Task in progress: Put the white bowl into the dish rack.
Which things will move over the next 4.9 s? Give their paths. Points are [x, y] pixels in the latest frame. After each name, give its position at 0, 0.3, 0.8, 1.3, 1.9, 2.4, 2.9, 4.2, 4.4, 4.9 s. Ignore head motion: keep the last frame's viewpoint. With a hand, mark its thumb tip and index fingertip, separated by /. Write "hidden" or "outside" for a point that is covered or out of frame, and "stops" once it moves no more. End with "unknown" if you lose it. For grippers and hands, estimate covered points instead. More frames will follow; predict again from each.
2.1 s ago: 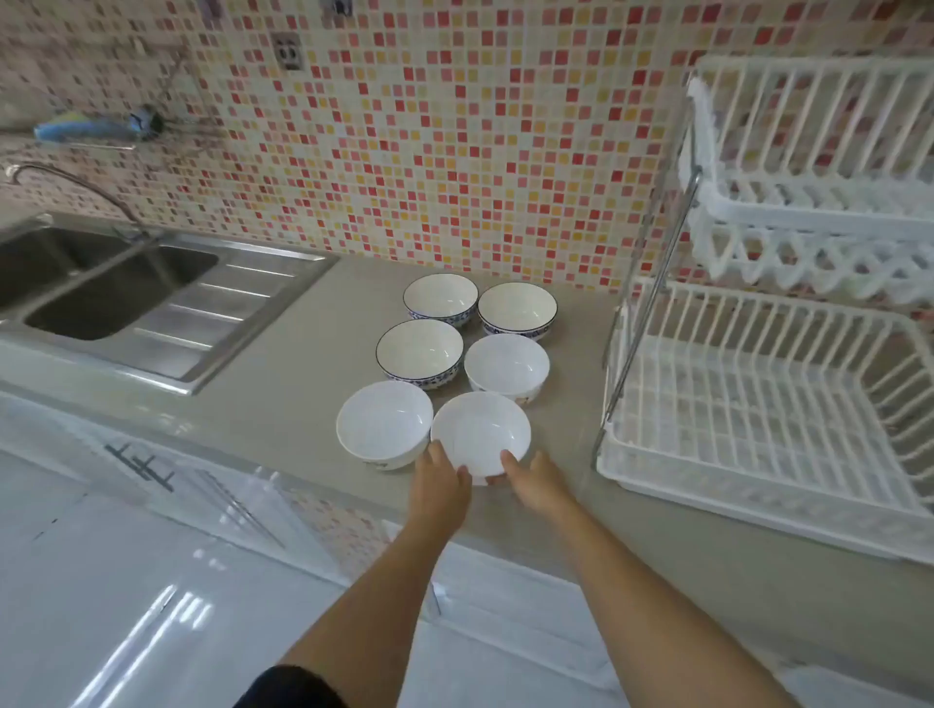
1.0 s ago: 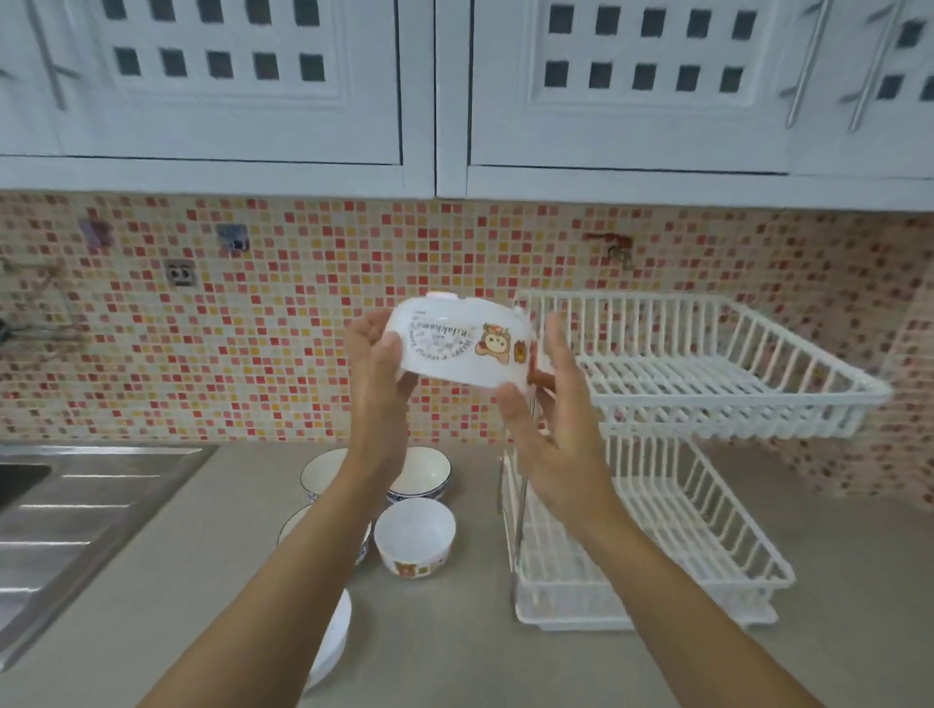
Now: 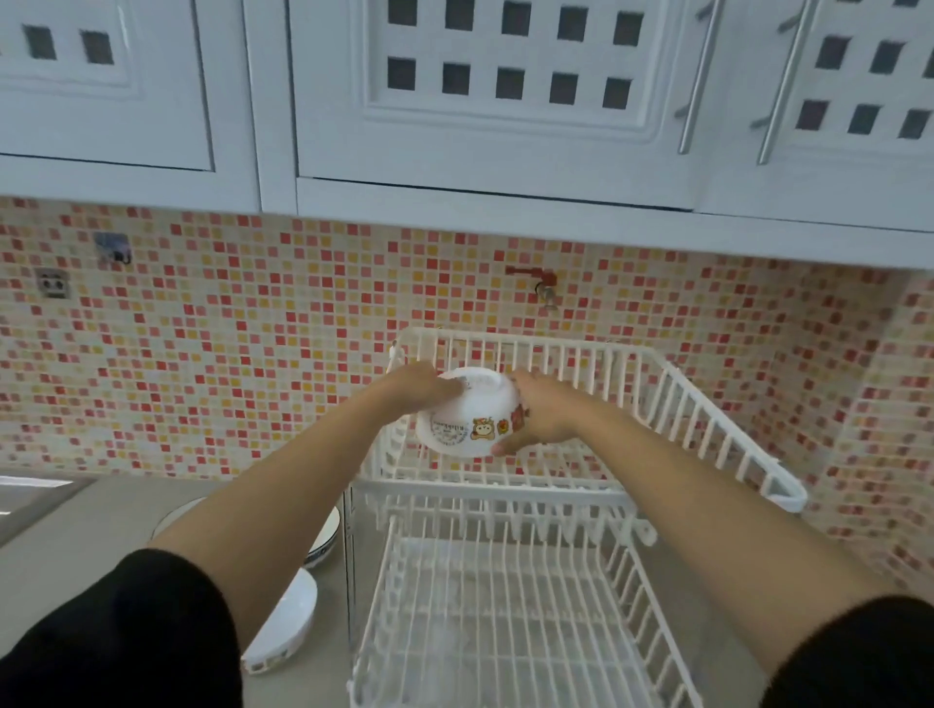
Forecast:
white bowl with bear emblem: [470, 412] [475, 414] [461, 433] stops
white bowl with bear emblem: outside outside outside outside outside outside [387, 302] [471, 406] [482, 403] [482, 403]
left hand: [465, 380]/[436, 382] [470, 381]/[443, 389] [406, 331]/[385, 313] [74, 521]/[55, 508] outside [7, 532]/[36, 476] [331, 263]/[346, 283] [410, 330]/[394, 312] [304, 327]/[293, 305] [185, 531]/[186, 525]
right hand: [489, 455]/[502, 385] [492, 456]/[510, 385] [476, 383]/[480, 320] [144, 526]/[187, 476] outside [120, 491]/[180, 490] [415, 319]/[475, 263] [444, 372]/[470, 328] [348, 344]/[375, 309] [241, 505]/[279, 474]

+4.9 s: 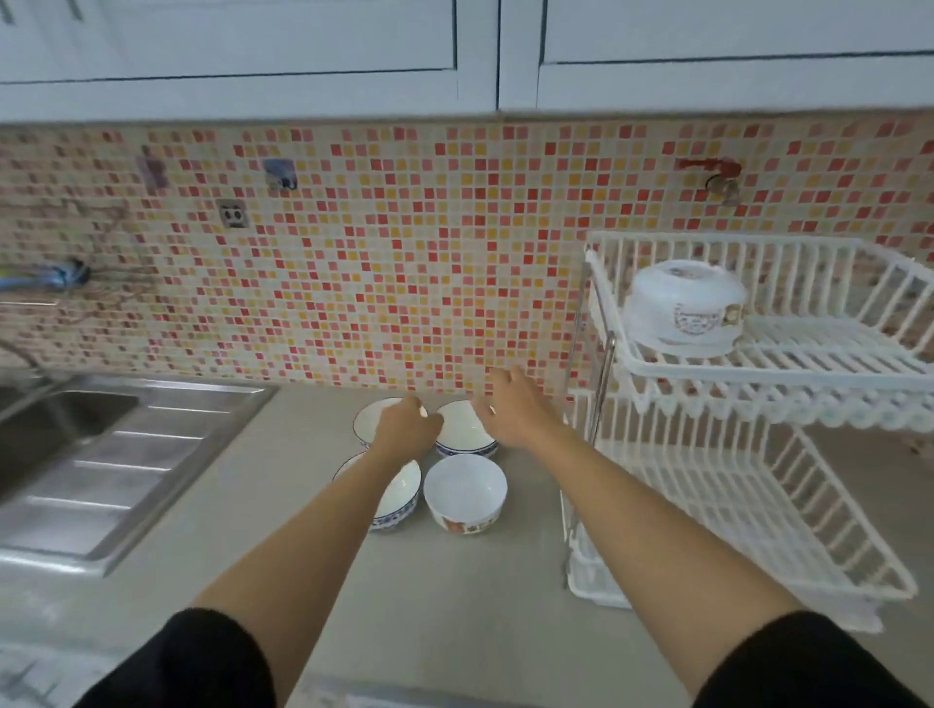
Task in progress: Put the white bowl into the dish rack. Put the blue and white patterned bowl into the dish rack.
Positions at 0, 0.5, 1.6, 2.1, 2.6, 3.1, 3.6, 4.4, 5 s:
white bowl with colorful cartoon band: [466, 493] [464, 491] [460, 450] [586, 256] [736, 282] [701, 307] [706, 307] [695, 306] [695, 306]
left hand: [435, 417]/[426, 414] [445, 502]/[428, 511] [420, 434]/[417, 433] [522, 227]/[529, 195] [732, 211]/[717, 231] [726, 255]/[691, 257] [701, 238]/[663, 209] [336, 426]/[324, 423] [355, 482]/[325, 470]
right hand: [477, 397]/[494, 373] [492, 474]/[511, 466] [501, 448]/[506, 437] [644, 273]/[680, 194] [764, 344]/[794, 221] [748, 361]/[748, 259] [744, 335]/[776, 230] [397, 415]/[427, 380] [401, 477]/[420, 446]

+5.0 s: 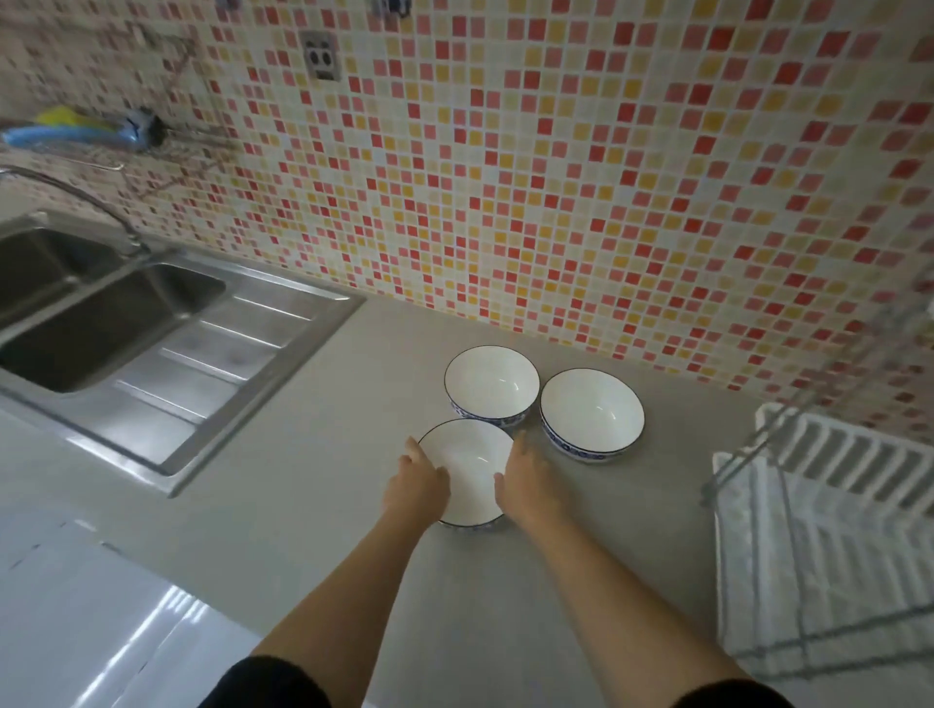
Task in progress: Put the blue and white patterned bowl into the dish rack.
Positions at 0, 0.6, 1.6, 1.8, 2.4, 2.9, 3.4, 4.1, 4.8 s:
blue and white floral bowl: [467, 472] [463, 476] hidden hidden hidden outside outside outside outside
left hand: [440, 465]/[405, 436] [398, 487]/[401, 449] unknown
right hand: [498, 469]/[527, 429] [525, 474]/[520, 451] unknown

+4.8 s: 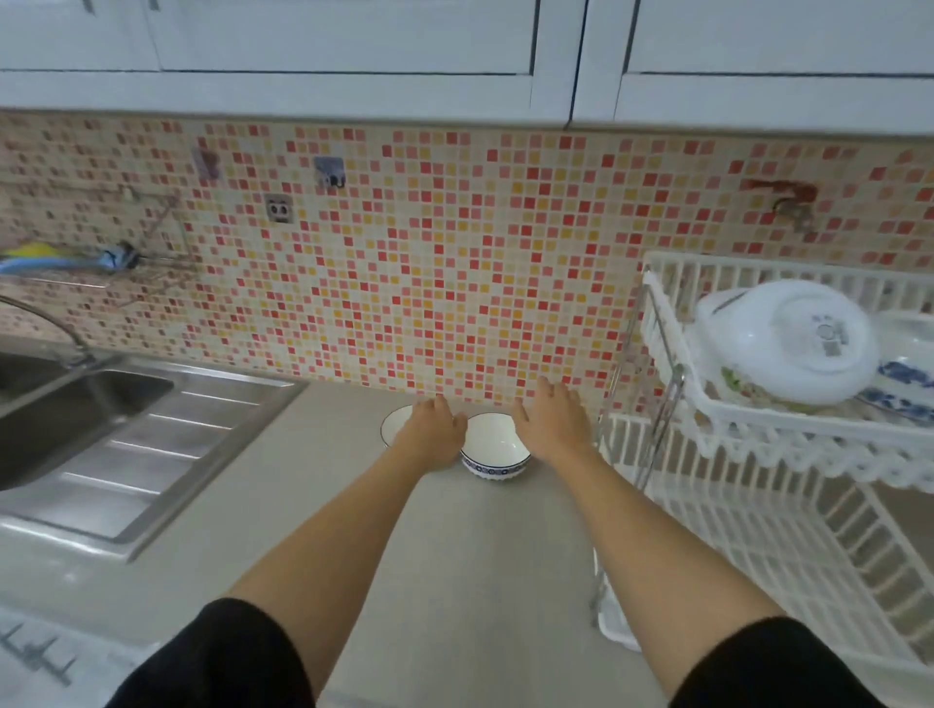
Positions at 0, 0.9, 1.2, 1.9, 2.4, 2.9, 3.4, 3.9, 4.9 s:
blue and white geometric patterned bowl: [495, 445] [497, 442] [492, 480] [480, 380] outside outside outside outside outside
left hand: [446, 411]/[441, 412] [477, 465]/[460, 456] [452, 498]/[446, 468] [377, 342]/[407, 327] [846, 123]/[913, 117] outside outside outside/[902, 315] [686, 243]/[663, 200]
right hand: [518, 398]/[542, 378] [526, 466]/[538, 459] [524, 503]/[535, 491] [562, 390]/[566, 359] outside outside outside outside [798, 240]/[797, 183]

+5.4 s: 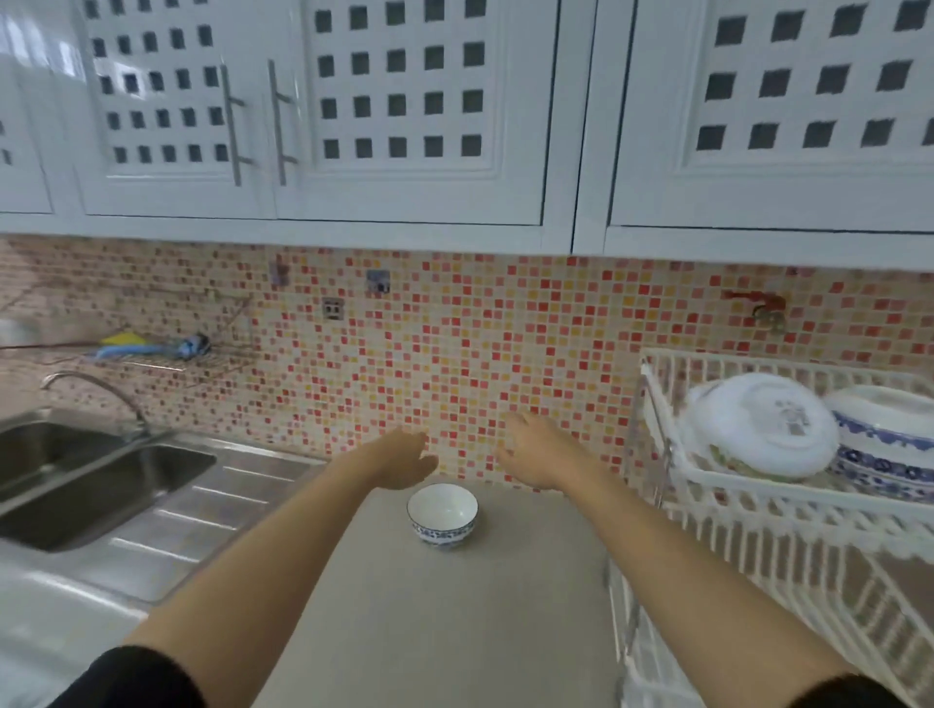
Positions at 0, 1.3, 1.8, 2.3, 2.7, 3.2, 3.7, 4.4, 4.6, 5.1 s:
blue and white floral bowl: [442, 514] [443, 511] [448, 494] [494, 394] [711, 288] outside outside outside outside outside
left hand: [437, 453]/[423, 430] [415, 527]/[408, 519] [410, 518]/[405, 487] [444, 350]/[434, 377] [656, 251]/[629, 257] outside outside outside/[887, 381] outside/[885, 378] outside/[887, 353]
right hand: [494, 441]/[504, 408] [480, 518]/[483, 507] [492, 508]/[495, 493] [544, 369]/[549, 369] [815, 263]/[800, 265] outside outside outside outside outside

